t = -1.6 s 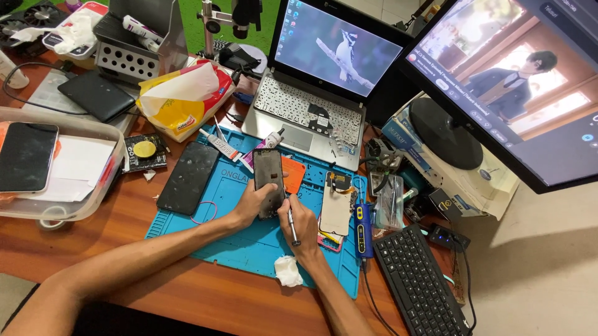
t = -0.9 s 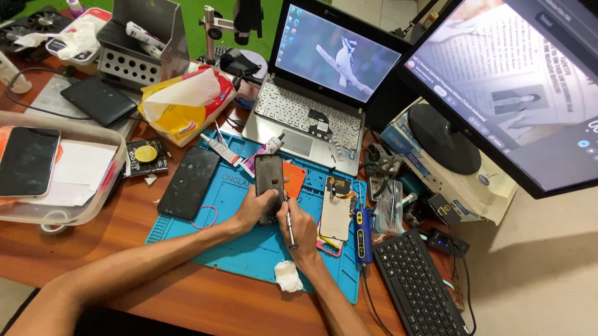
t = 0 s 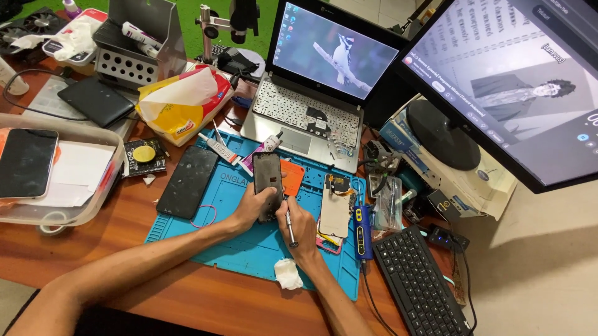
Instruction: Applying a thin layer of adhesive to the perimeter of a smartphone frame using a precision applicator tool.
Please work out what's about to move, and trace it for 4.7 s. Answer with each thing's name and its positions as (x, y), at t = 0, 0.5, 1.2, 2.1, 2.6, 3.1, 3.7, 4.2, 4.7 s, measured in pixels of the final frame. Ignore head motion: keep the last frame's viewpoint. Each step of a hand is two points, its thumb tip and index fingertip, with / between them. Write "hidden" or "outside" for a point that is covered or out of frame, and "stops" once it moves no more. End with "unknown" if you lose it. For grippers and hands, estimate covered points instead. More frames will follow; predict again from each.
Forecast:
left hand: (280, 183)/(284, 188) (281, 188)/(281, 194) (281, 183)/(288, 180) (269, 180)/(274, 175) (273, 186)/(278, 177) stops

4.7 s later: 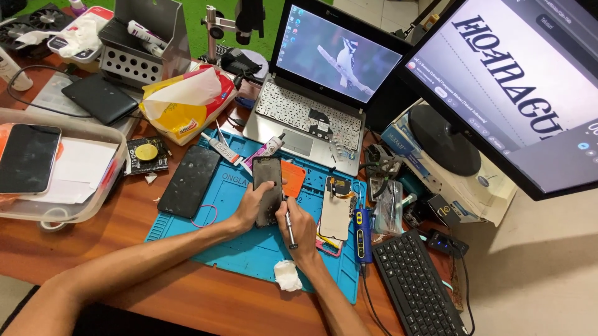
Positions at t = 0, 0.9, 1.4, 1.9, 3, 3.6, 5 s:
left hand: (283, 191)/(284, 176) (274, 187)/(278, 176) (277, 190)/(280, 175) (278, 191)/(279, 176) (271, 186)/(276, 174) (271, 185)/(276, 178) (279, 190)/(282, 177)

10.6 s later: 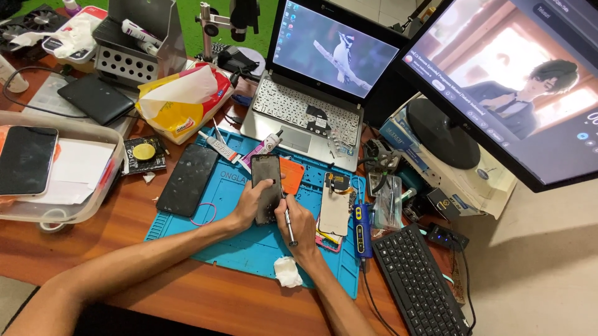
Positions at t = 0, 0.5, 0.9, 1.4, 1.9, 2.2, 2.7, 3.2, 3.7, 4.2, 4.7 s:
left hand: (270, 182)/(275, 178) (276, 170)/(275, 177) (271, 178)/(271, 178) (273, 182)/(279, 177) (268, 178)/(273, 173) (274, 171)/(273, 176) (268, 180)/(271, 181) (270, 188)/(275, 175) stops

